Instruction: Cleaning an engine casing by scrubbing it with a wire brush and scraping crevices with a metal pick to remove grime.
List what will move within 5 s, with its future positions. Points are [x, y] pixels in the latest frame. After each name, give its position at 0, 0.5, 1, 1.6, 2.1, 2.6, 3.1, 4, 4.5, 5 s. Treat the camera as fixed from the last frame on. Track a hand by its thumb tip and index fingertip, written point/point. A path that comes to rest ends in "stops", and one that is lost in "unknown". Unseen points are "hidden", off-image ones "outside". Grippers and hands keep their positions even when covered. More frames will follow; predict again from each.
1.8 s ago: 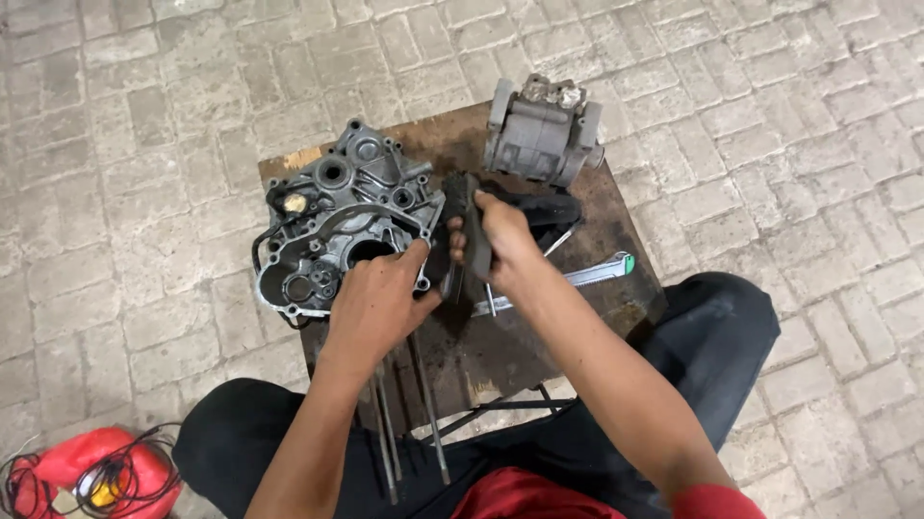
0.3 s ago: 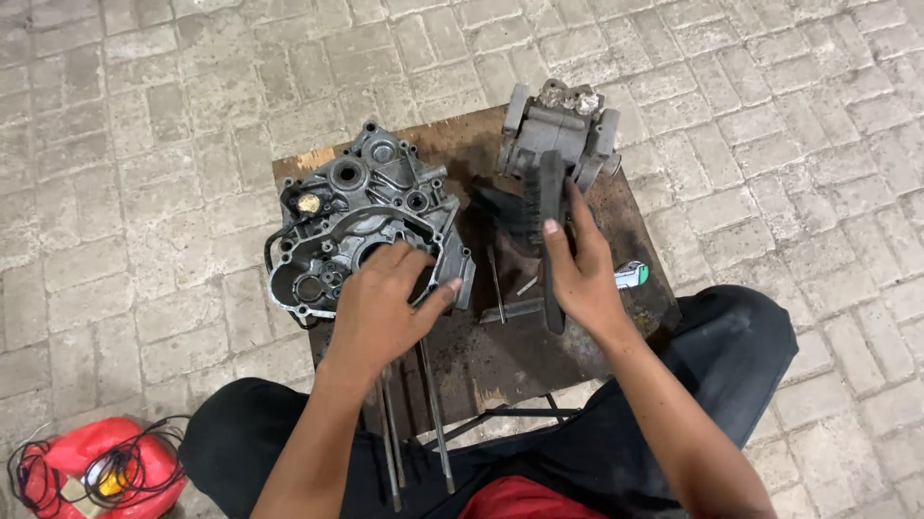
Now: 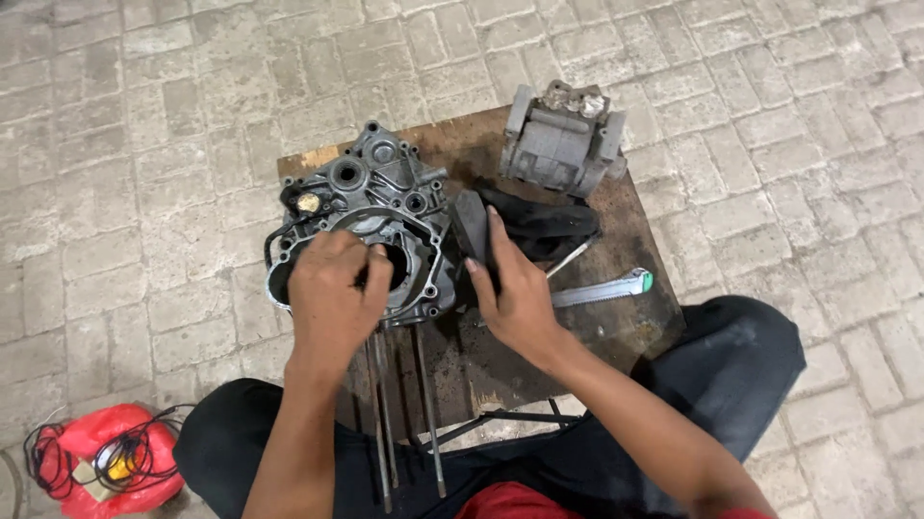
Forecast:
grey metal engine casing with long studs: [364, 228] [379, 230] [385, 226] [380, 228] [375, 238] stops
dark wire brush: [475, 248] [497, 271] [509, 285] [515, 271] [516, 255] [483, 229] [477, 256] [543, 279] [510, 274] [515, 279]
left hand: [379, 244]/[372, 280] [369, 260]/[334, 221] [376, 243]/[342, 212] [326, 236]/[319, 210] [418, 251]/[405, 215] [438, 245]/[430, 203] [423, 248]/[427, 198] [445, 238]/[418, 203] [447, 241]/[422, 203] [449, 244]/[422, 207]
right hand: [473, 259]/[488, 205] [499, 292]/[504, 236] [518, 308]/[519, 277] [527, 291]/[515, 248] [524, 277]/[516, 244] [492, 246]/[498, 204] [483, 292]/[497, 229] [555, 264]/[561, 256] [493, 315]/[509, 294] [523, 306]/[535, 286]

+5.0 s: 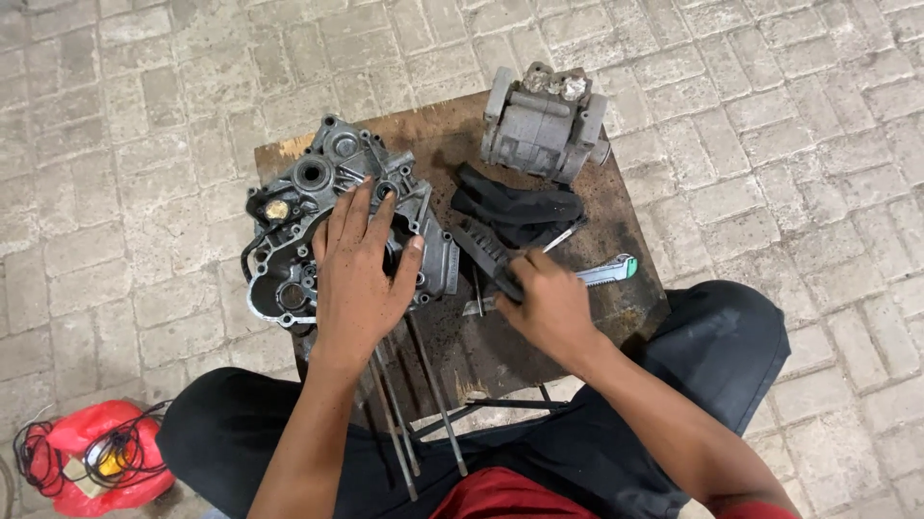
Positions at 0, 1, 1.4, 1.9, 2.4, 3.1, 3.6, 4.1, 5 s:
dark wire brush: [498, 270] [542, 237] [542, 237] [542, 227] [540, 264] [566, 267] [517, 268] [517, 255] [511, 254]
thin metal pick: [478, 290] [468, 259] [560, 286] [562, 209] [580, 234] [609, 282] [609, 262] [604, 248] [617, 238]
left hand: [420, 234]/[393, 197] [426, 236]/[410, 208] [424, 242]/[410, 214] [422, 233]/[410, 210] [425, 234]/[409, 207] [532, 327]/[513, 269] [488, 283]/[496, 228] [498, 277]/[508, 226] [498, 271]/[505, 218]
right hand: [506, 297]/[518, 277] [478, 293]/[485, 279] [559, 299]/[559, 290] [587, 247]/[589, 212] [577, 253]/[582, 232] [571, 273]/[580, 276] [563, 262]/[570, 268] [576, 242]/[587, 245] [571, 237]/[576, 244]

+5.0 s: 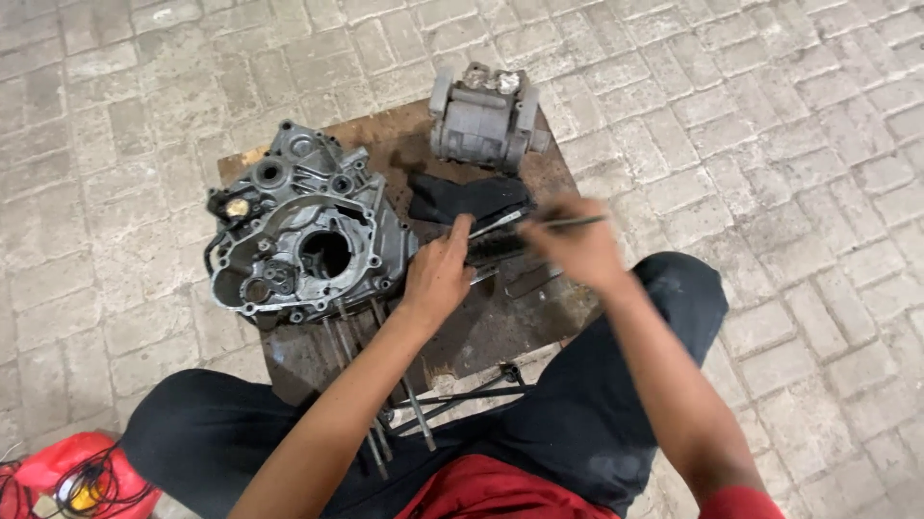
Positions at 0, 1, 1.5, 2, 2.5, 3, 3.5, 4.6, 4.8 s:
dark wire brush: [476, 252] [475, 254] [477, 243] [510, 213] [505, 257] [493, 243] [472, 247] [473, 240] [477, 237]
thin metal pick: [563, 222] [542, 225] [588, 192] [620, 181] [615, 186] [614, 190] [539, 224] [551, 207] [528, 217]
left hand: [465, 269]/[467, 218] [462, 269]/[461, 220] [471, 258]/[473, 222] [544, 166]/[536, 153] [501, 223]/[521, 206] [463, 251]/[476, 227] [454, 263]/[464, 209] [453, 251]/[456, 230] [456, 249]/[460, 229]
right hand: [526, 227]/[531, 234] [506, 233]/[512, 231] [557, 180]/[562, 194] [606, 151]/[601, 168] [593, 163]/[594, 178] [630, 181]/[634, 189] [513, 226]/[515, 222] [531, 208]/[537, 208] [504, 223]/[510, 226]

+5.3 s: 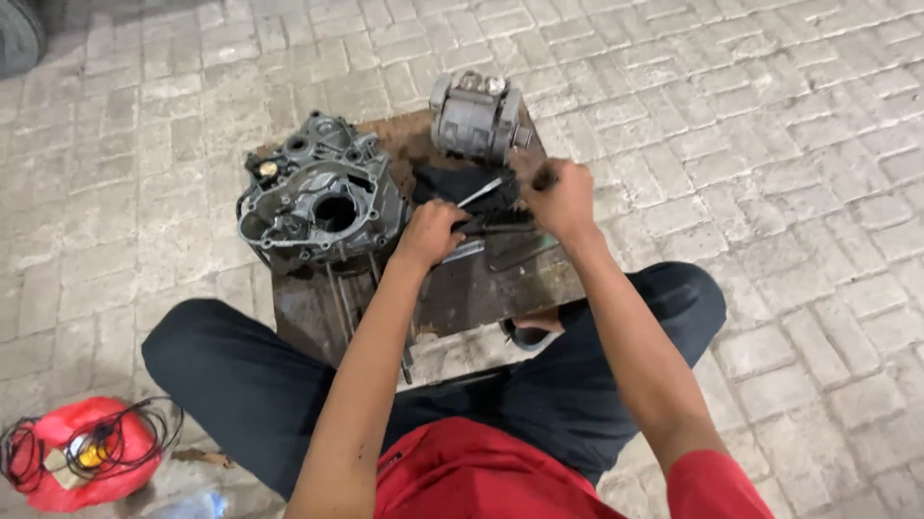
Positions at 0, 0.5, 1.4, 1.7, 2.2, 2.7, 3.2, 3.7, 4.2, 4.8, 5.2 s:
grey metal engine casing with long studs: [321, 196] [321, 196] [321, 196] [321, 196] [321, 196] [324, 224] [316, 218] [331, 209] [332, 211] [327, 202] [328, 196]
dark wire brush: [482, 223] [474, 228] [483, 227] [480, 229] [466, 239] stops
thin metal pick: [540, 180] [519, 206] [549, 201] [600, 201] [560, 176] [517, 198] [483, 214] [487, 216] stops
left hand: [460, 234]/[465, 217] [458, 238]/[463, 220] [459, 239]/[462, 222] [455, 243]/[457, 230] [379, 217]/[362, 224] [357, 219]/[335, 228] [369, 237]/[360, 240] [378, 240]/[368, 241] [365, 246]/[351, 248] [325, 246]/[304, 242] [364, 227]/[343, 231]
right hand: [529, 187]/[537, 186] [501, 213]/[505, 207] [531, 210]/[543, 212] [588, 199]/[593, 199] [517, 174]/[523, 161] [496, 199]/[499, 195] [459, 211]/[462, 208] [465, 210]/[468, 208] [479, 221]/[483, 217] [483, 224]/[484, 219] [477, 218]/[478, 215]

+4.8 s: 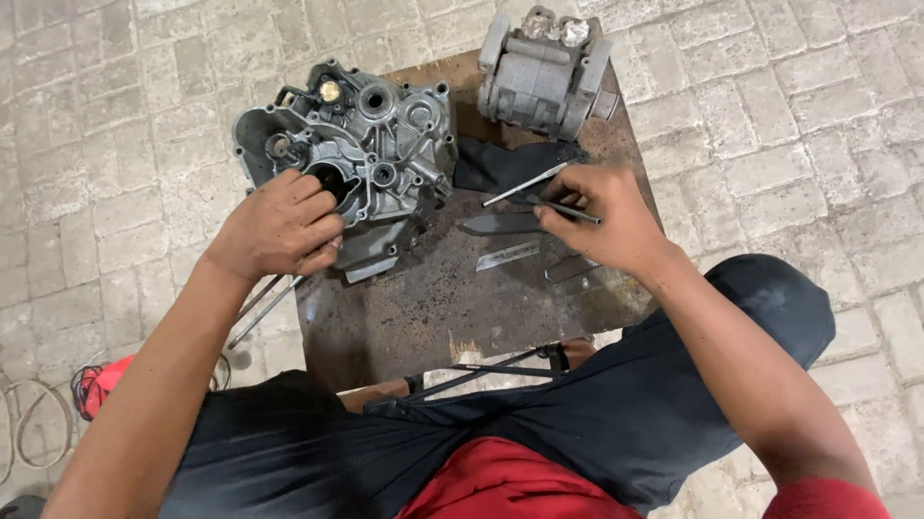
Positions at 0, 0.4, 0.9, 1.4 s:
thin metal pick: [563, 209] [558, 203] [551, 212] [479, 256]
left hand: [348, 235]/[323, 230] [393, 206]/[368, 213] [350, 190]/[333, 221] [352, 200]/[337, 207]
right hand: [543, 206]/[545, 200] [537, 200]/[538, 195] [536, 212]/[539, 208] [492, 279]/[486, 272]

